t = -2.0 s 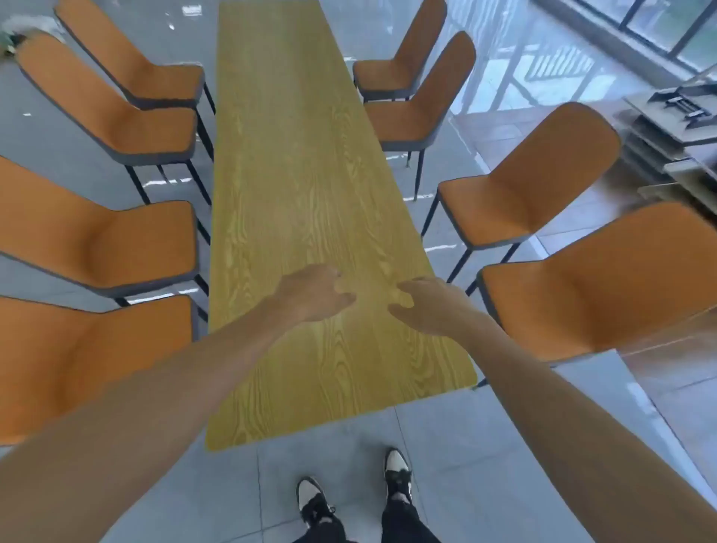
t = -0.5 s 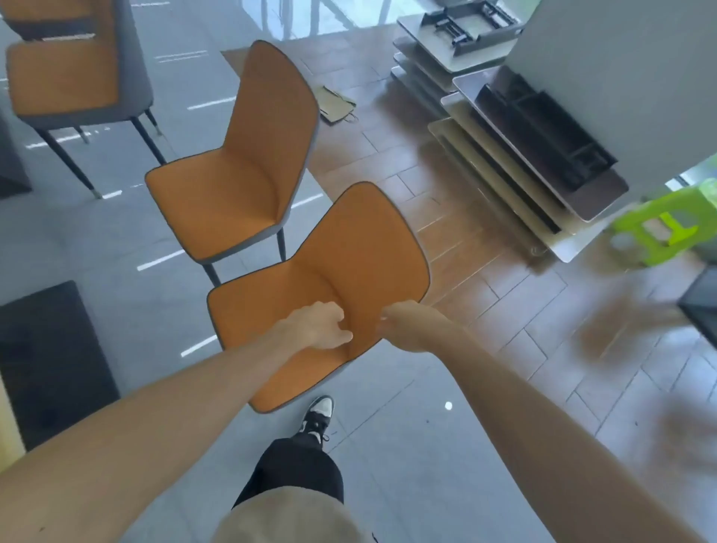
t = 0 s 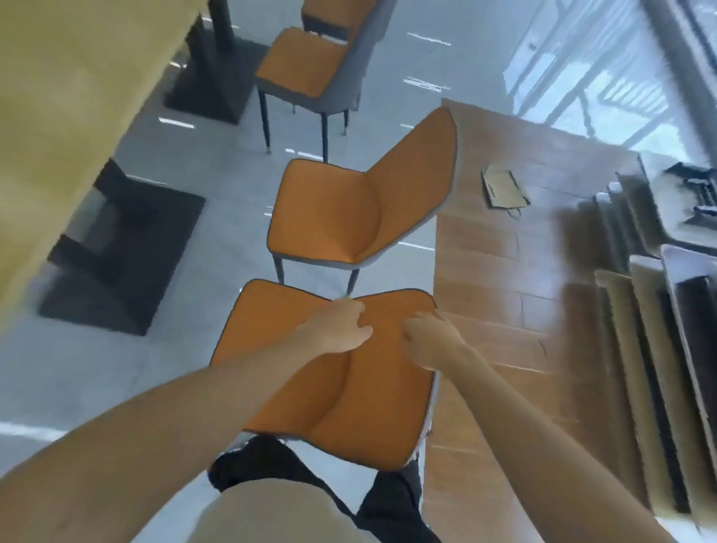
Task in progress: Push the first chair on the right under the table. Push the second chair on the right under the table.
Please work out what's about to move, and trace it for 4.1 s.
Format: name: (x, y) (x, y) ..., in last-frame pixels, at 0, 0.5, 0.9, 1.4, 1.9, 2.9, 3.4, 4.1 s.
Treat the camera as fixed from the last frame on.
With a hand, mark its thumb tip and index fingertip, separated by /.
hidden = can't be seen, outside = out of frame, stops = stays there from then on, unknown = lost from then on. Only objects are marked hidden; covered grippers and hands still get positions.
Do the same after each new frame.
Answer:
orange chair with gray back: (330, 381) (319, 365) (320, 362) (270, 339) (171, 303) (142, 322) stops
orange chair with gray back: (358, 207) (358, 207) (358, 207) (358, 207) (358, 207) (358, 207) (355, 207) (266, 191)
left hand: (368, 326)/(358, 316) (401, 390)/(406, 417) (401, 409)/(419, 421) (320, 369)/(342, 392) (170, 307)/(195, 328) (306, 209)/(286, 222) (448, 153)/(456, 171) (317, 126)/(327, 159)

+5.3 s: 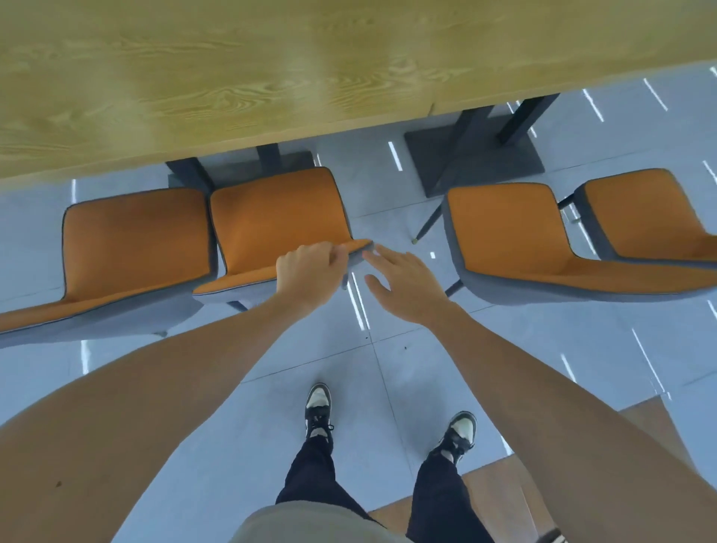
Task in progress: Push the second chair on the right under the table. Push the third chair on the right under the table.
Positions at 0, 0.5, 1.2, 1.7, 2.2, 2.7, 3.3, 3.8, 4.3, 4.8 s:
orange chair with gray back: (280, 235) (260, 230) stops
orange chair with gray back: (521, 249) (521, 249) (509, 234) (502, 185) (501, 179) (500, 171) (497, 179) stops
orange chair with gray back: (650, 224) (650, 224) (650, 224) (650, 224) (650, 224) (650, 224) (656, 232) (648, 226) (646, 217) (633, 225)
left hand: (332, 246)/(327, 273) (612, 271)/(585, 277) (613, 237)/(592, 259) (602, 161)/(584, 189) (597, 160)/(588, 181) (691, 171)/(637, 169) outside outside outside outside
right hand: (373, 274)/(369, 254) (665, 285)/(657, 287) (667, 239)/(679, 253) (644, 166)/(656, 175) (640, 159)/(640, 172) outside outside outside outside outside

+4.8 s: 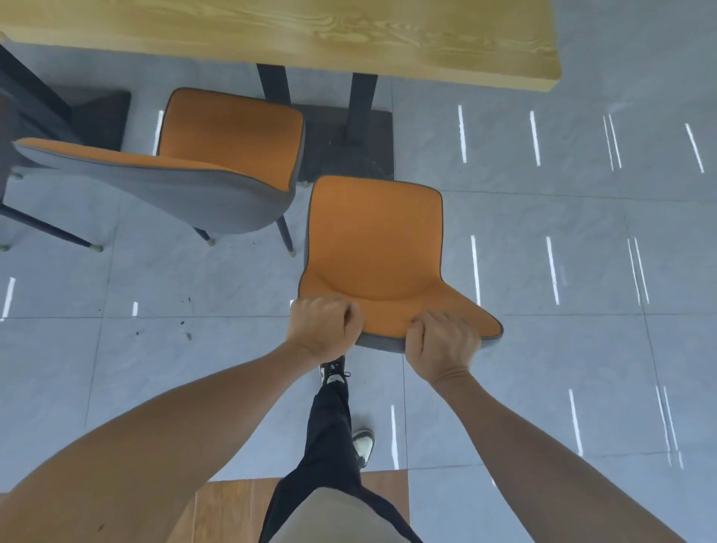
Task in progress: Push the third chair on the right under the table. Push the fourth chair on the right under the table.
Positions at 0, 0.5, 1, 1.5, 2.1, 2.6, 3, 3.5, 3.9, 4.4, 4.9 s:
orange chair with gray back: (378, 263) (371, 203) (369, 188) (365, 184) (386, 224) (386, 224) hidden hidden hidden hidden hidden
left hand: (347, 302)/(331, 328) (341, 200)/(323, 222) (348, 173)/(332, 194) (398, 177)/(379, 201) (638, 16)/(601, 19) outside outside outside outside outside outside
right hand: (429, 319)/(426, 339) (417, 214)/(416, 235) (418, 180)/(421, 200) (461, 182)/(462, 202) (661, 39)/(645, 37) outside outside outside outside outside outside

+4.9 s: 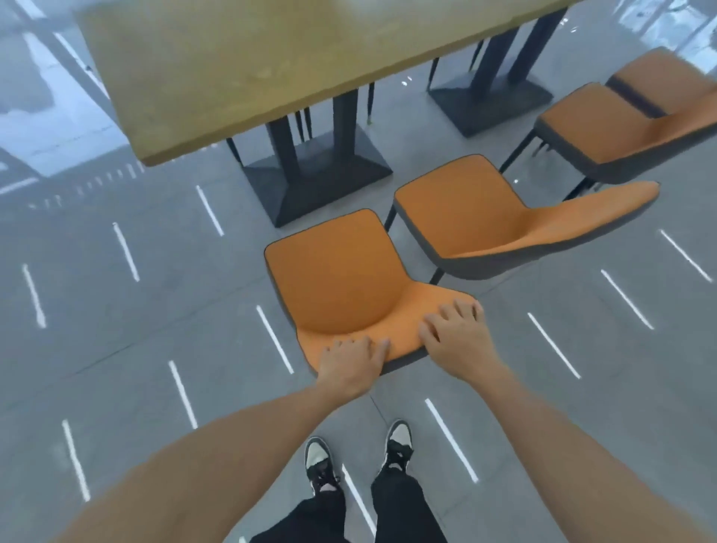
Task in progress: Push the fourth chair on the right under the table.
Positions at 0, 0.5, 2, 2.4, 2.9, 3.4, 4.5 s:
orange chair with gray back: (353, 297) (356, 297) (288, 214) stops
orange chair with gray back: (487, 222) (487, 222) (487, 222) (487, 220) (468, 206) (424, 165) (401, 152)
left hand: (384, 341)/(369, 358) (370, 327)/(360, 353) (453, 169)/(427, 172) (586, 211)/(572, 239) (549, 188)/(535, 219) (492, 124)/(482, 160) (563, 93)/(523, 108)
right hand: (426, 329)/(435, 333) (423, 306)/(440, 320) (487, 169)/(478, 163) (605, 206)/(601, 218) (577, 178)/(590, 193) (517, 114)/(527, 131) (612, 97)/(598, 98)

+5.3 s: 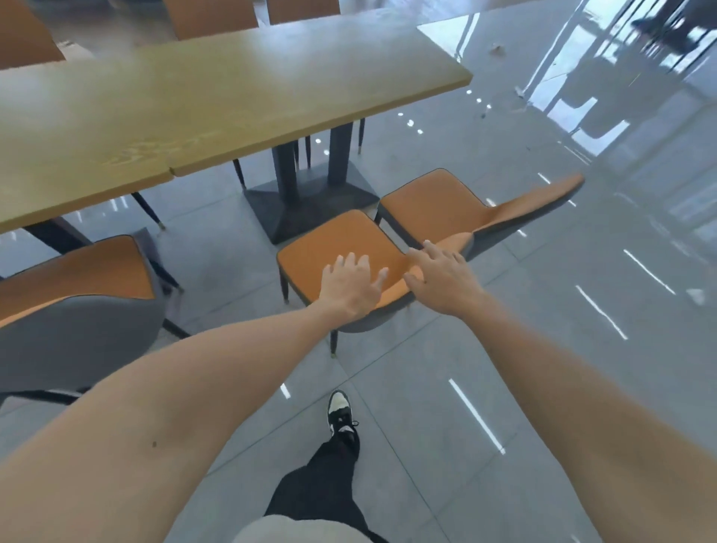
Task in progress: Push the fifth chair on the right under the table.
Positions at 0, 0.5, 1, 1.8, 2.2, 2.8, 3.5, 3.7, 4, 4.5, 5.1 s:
orange chair with gray back: (353, 263) (362, 273) (365, 276) (328, 209) (328, 207) (338, 208) (338, 208) (338, 208) (338, 208) (338, 208) (334, 204)
orange chair with gray back: (459, 213) (459, 213) (459, 213) (459, 213) (459, 213) (459, 213) (454, 209) (441, 192) (420, 173) stops
left hand: (384, 268)/(363, 265) (430, 264)/(417, 287) (412, 264)/(408, 287) (356, 178)/(349, 202) (357, 181)/(358, 200) (541, 187)/(520, 199) (515, 183)/(517, 196) (493, 162)/(492, 177) (466, 139)/(466, 154) (472, 133)/(466, 150) (415, 179)/(401, 175)
right hand: (406, 272)/(411, 250) (442, 261)/(449, 263) (440, 247)/(455, 256) (383, 168)/(395, 180) (395, 167)/(389, 170) (547, 184)/(538, 185) (535, 178)/(546, 189) (514, 157)/(523, 168) (489, 133)/(496, 144) (488, 130)/(496, 139) (470, 159)/(458, 151)

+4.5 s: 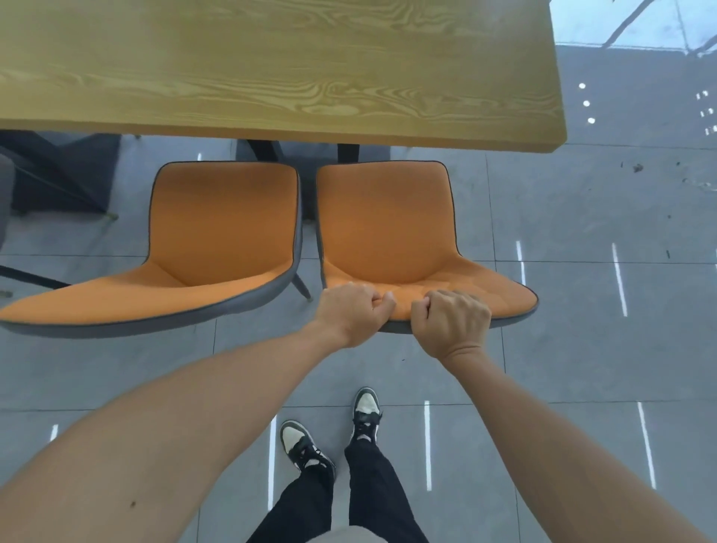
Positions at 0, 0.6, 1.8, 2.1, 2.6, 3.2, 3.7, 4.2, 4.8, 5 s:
orange chair with gray back: (394, 246) (391, 248) (368, 259) (368, 259) (365, 261) (362, 257) (362, 258) (360, 258) (328, 222) (328, 222)
left hand: (388, 292)/(360, 314) (219, 321)/(214, 297) (205, 320)/(216, 312) (208, 320)/(214, 314) (207, 320)/(215, 313) (201, 315)/(207, 311) (200, 318)/(209, 311) (202, 318)/(206, 310) outside outside
right hand: (432, 300)/(436, 324) (356, 332)/(359, 299) (323, 338)/(322, 335) (326, 342)/(326, 339) (326, 347)/(324, 344) (320, 334)/(320, 331) (320, 335)/(319, 331) (321, 337)/(322, 333) (40, 242)/(89, 223) outside

